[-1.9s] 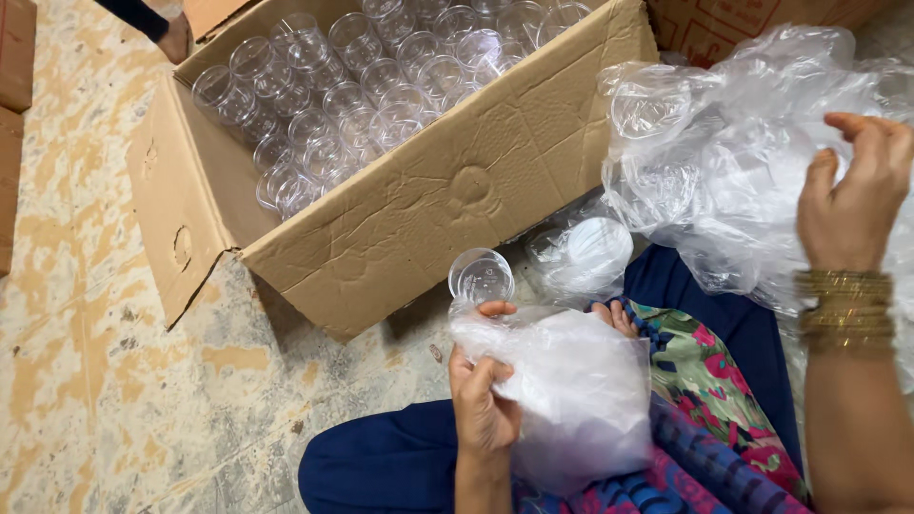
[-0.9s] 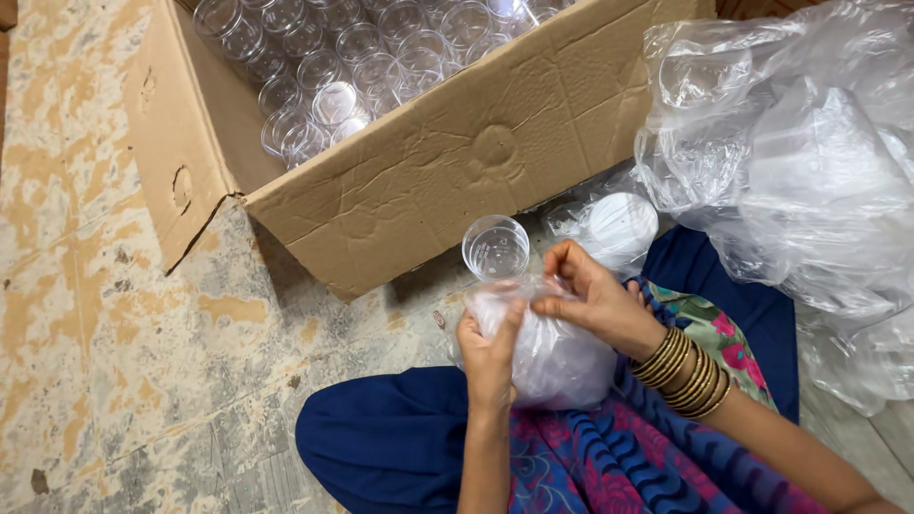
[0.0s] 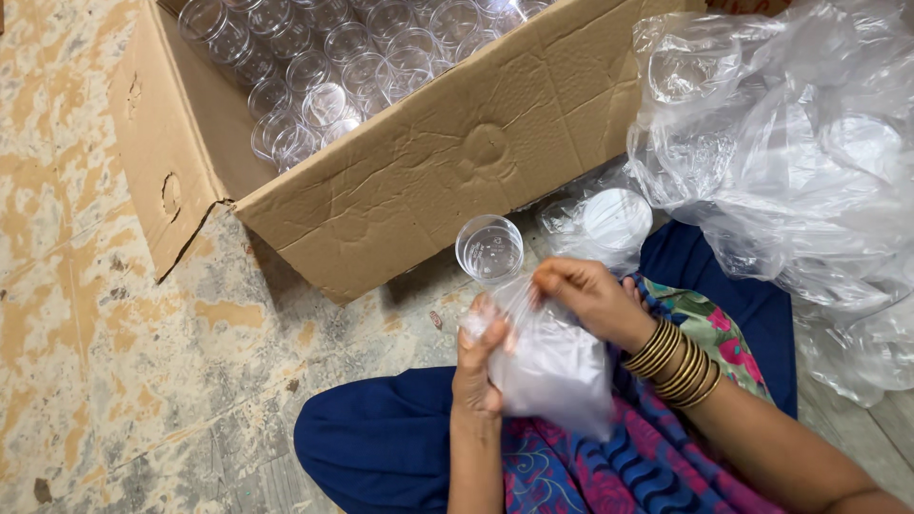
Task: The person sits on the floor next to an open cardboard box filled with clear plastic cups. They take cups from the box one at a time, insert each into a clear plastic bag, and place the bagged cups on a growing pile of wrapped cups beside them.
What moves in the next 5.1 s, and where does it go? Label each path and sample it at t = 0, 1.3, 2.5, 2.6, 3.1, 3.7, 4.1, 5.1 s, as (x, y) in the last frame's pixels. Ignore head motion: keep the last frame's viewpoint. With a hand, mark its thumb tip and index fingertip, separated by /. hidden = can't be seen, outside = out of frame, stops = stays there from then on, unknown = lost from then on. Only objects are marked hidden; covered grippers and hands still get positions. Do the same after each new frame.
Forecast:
bundle of clear plastic bags: (546, 364) (482, 324) (487, 332) (486, 331) (509, 346) (494, 325) (536, 325) (524, 358)
clear plastic cup: (490, 248) (497, 272) (498, 290) (499, 291) (514, 333) (796, 160) (749, 105) hidden
clear plastic bag: (531, 314) (499, 279) (497, 300) (497, 299) (514, 333) (796, 160) (749, 105) hidden
left hand: (502, 323)/(500, 305) (481, 242)/(471, 244) (461, 269)/(461, 269) (459, 270)/(468, 277) (481, 285)/(491, 275) (434, 268)/(443, 276) (487, 313)/(471, 252) (491, 307)/(486, 283)
right hand: (545, 274)/(540, 283) (531, 275)/(530, 267) (529, 284)/(516, 261) (531, 276)/(517, 253) (538, 286)/(521, 271) outside (808, 100)/(834, 60) (522, 292)/(522, 281)

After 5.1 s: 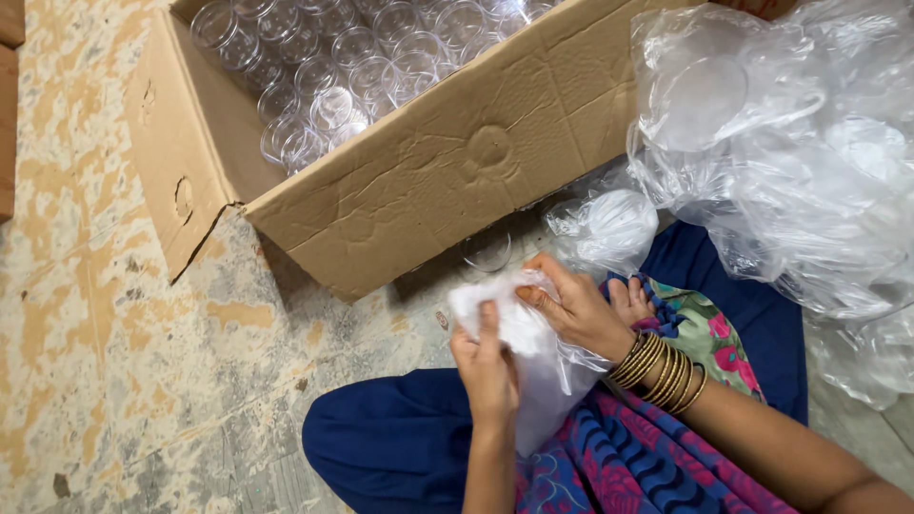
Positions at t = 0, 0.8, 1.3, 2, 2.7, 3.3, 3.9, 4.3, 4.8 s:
bundle of clear plastic bags: (528, 357) (531, 359) (536, 368) (549, 410) (535, 395) (530, 355) (528, 363) (496, 379) (475, 367)
clear plastic cup: (487, 246) (487, 246) hidden hidden hidden hidden (517, 316) (504, 360) (833, 98)
clear plastic bag: hidden hidden hidden (551, 330) (530, 305) (515, 291) (519, 327) (500, 365) (832, 98)
left hand: (495, 307)/(490, 283) (494, 298)/(483, 297) (498, 299)/(498, 299) (514, 339)/(519, 332) (511, 321)/(509, 320) (487, 297)/(475, 280) (487, 298)/(489, 289) (491, 318)/(498, 324) (421, 300)/(433, 307)
right hand: (527, 292)/(526, 281) (530, 285)/(526, 278) (525, 300)/(521, 295) (565, 261)/(559, 280) (556, 286)/(540, 273) (542, 285)/(535, 276) (545, 290)/(524, 273) (544, 321)/(539, 309) outside

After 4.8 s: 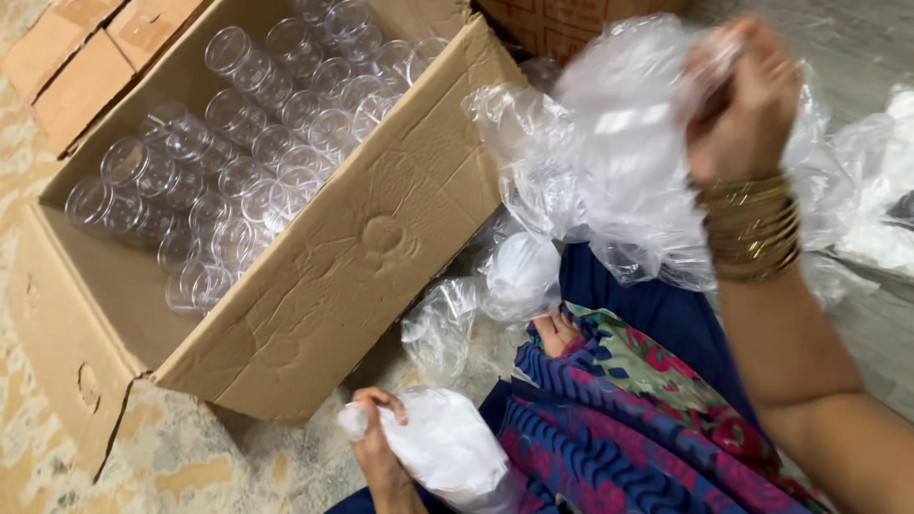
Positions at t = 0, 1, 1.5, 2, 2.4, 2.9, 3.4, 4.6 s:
bundle of clear plastic bags: (443, 445) (462, 436) (476, 421) (469, 421) (467, 429) (476, 434) (481, 439) (485, 437)
crumpled clear plastic bag: (440, 326) (429, 306) hidden hidden hidden hidden hidden hidden
clear plastic bag: hidden (434, 505) (445, 485) (441, 489) (453, 507) (447, 494) (440, 476) (478, 415)
left hand: (368, 399)/(383, 400) (400, 395)/(390, 389) (430, 373)/(416, 369) (415, 378)/(409, 371) (418, 394)/(404, 385) (434, 386)/(420, 376) (447, 392)/(423, 372) (426, 374)/(422, 373)
right hand: (726, 54)/(705, 65) (478, 302)/(475, 255) (694, 73)/(698, 62) unknown

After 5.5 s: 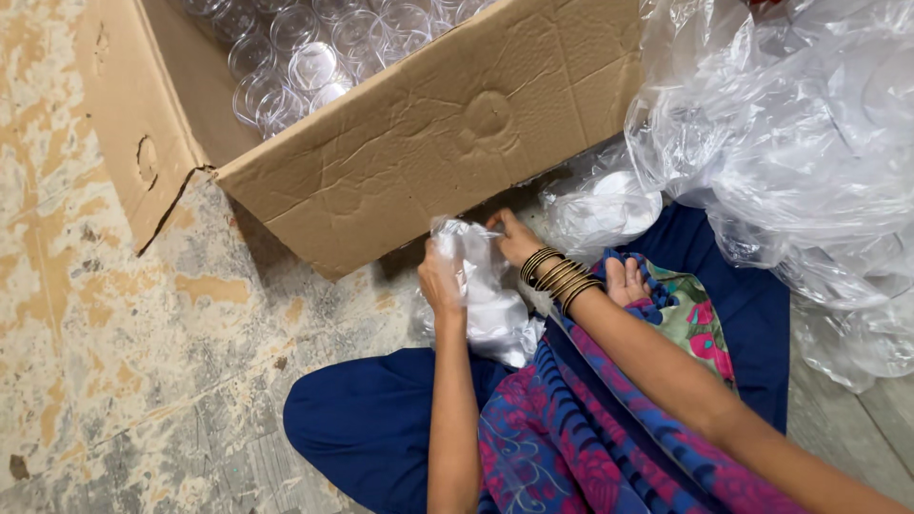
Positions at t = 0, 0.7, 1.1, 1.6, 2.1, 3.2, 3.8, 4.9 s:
bundle of clear plastic bags: (488, 314) (481, 334) (478, 311) (448, 306) (412, 309) (417, 266) (429, 272) (426, 261)
clear plastic cup: (474, 250) (493, 326) (843, 78) (879, 149) hidden hidden hidden hidden
clear plastic bag: (471, 264) (484, 335) (847, 83) (887, 154) (892, 120) hidden hidden hidden
left hand: (455, 242)/(442, 245) (462, 257)/(466, 261) (442, 291)/(429, 273) (410, 297)/(401, 278) (378, 283)/(382, 265) (387, 242)/(388, 221) (394, 254)/(399, 234) (389, 232)/(392, 208)
right hand: (497, 236)/(490, 219) (516, 266)/(522, 278) outside outside outside (454, 7)/outside (536, 53)/(541, 25) (450, 6)/outside

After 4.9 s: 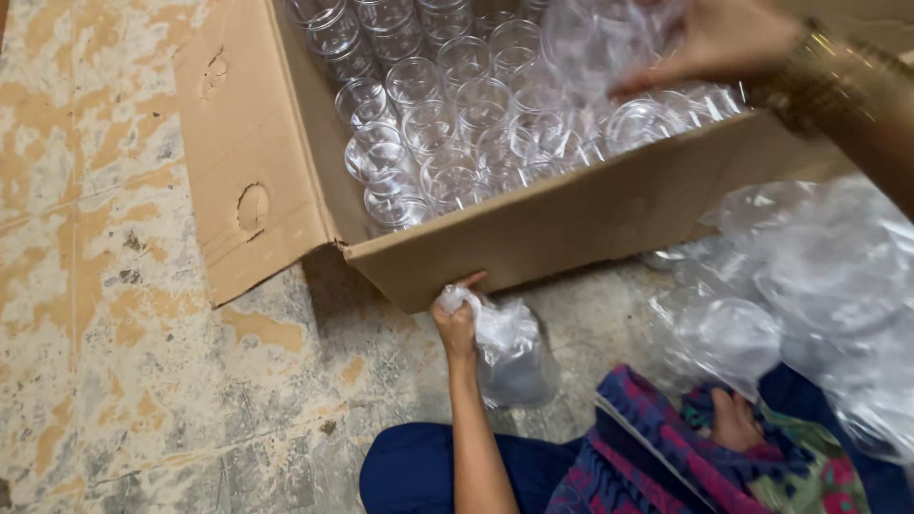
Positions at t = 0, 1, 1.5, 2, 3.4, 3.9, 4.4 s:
short stack of clear plastic cups: (600, 50) (578, 340) stops
short stack of clear plastic cups: hidden (661, 46) (578, 66) (566, 163) (600, 349) stops
short stack of clear plastic cups: hidden (552, 92) (552, 92) (552, 92) hidden (461, 85) (463, 68)
right hand: (649, 129)/outside (648, 397)/(634, 376) (570, 107)/(583, 28) (601, 209)/(581, 130) unknown

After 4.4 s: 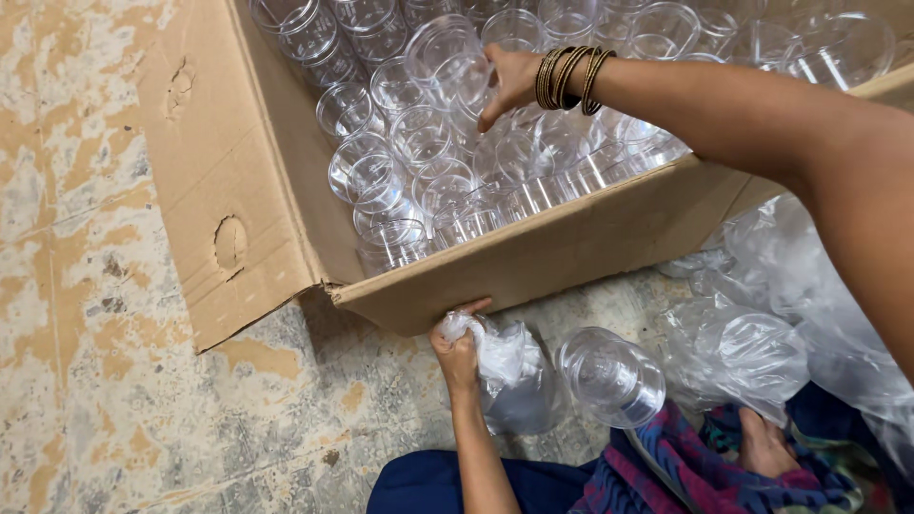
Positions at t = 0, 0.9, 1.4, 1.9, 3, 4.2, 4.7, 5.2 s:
bundle of clear plastic bags: (511, 368) (508, 371) (512, 375) (512, 374) (596, 502) outside outside outside
short stack of clear plastic cups: (454, 69) (641, 399) (648, 390) stops
clear plastic cup: (423, 138) (423, 138) (423, 138) hidden (688, 411) stops
left hand: (473, 328)/(483, 304) (468, 314)/(482, 295) (474, 328)/(487, 297) (474, 318)/(488, 294) (556, 473)/(531, 441) (663, 492)/(645, 506) (665, 496)/(655, 499) (654, 475)/(646, 489)
right hand: (475, 135)/(484, 59) (711, 441)/(580, 354) (409, 146)/(407, 77) unknown

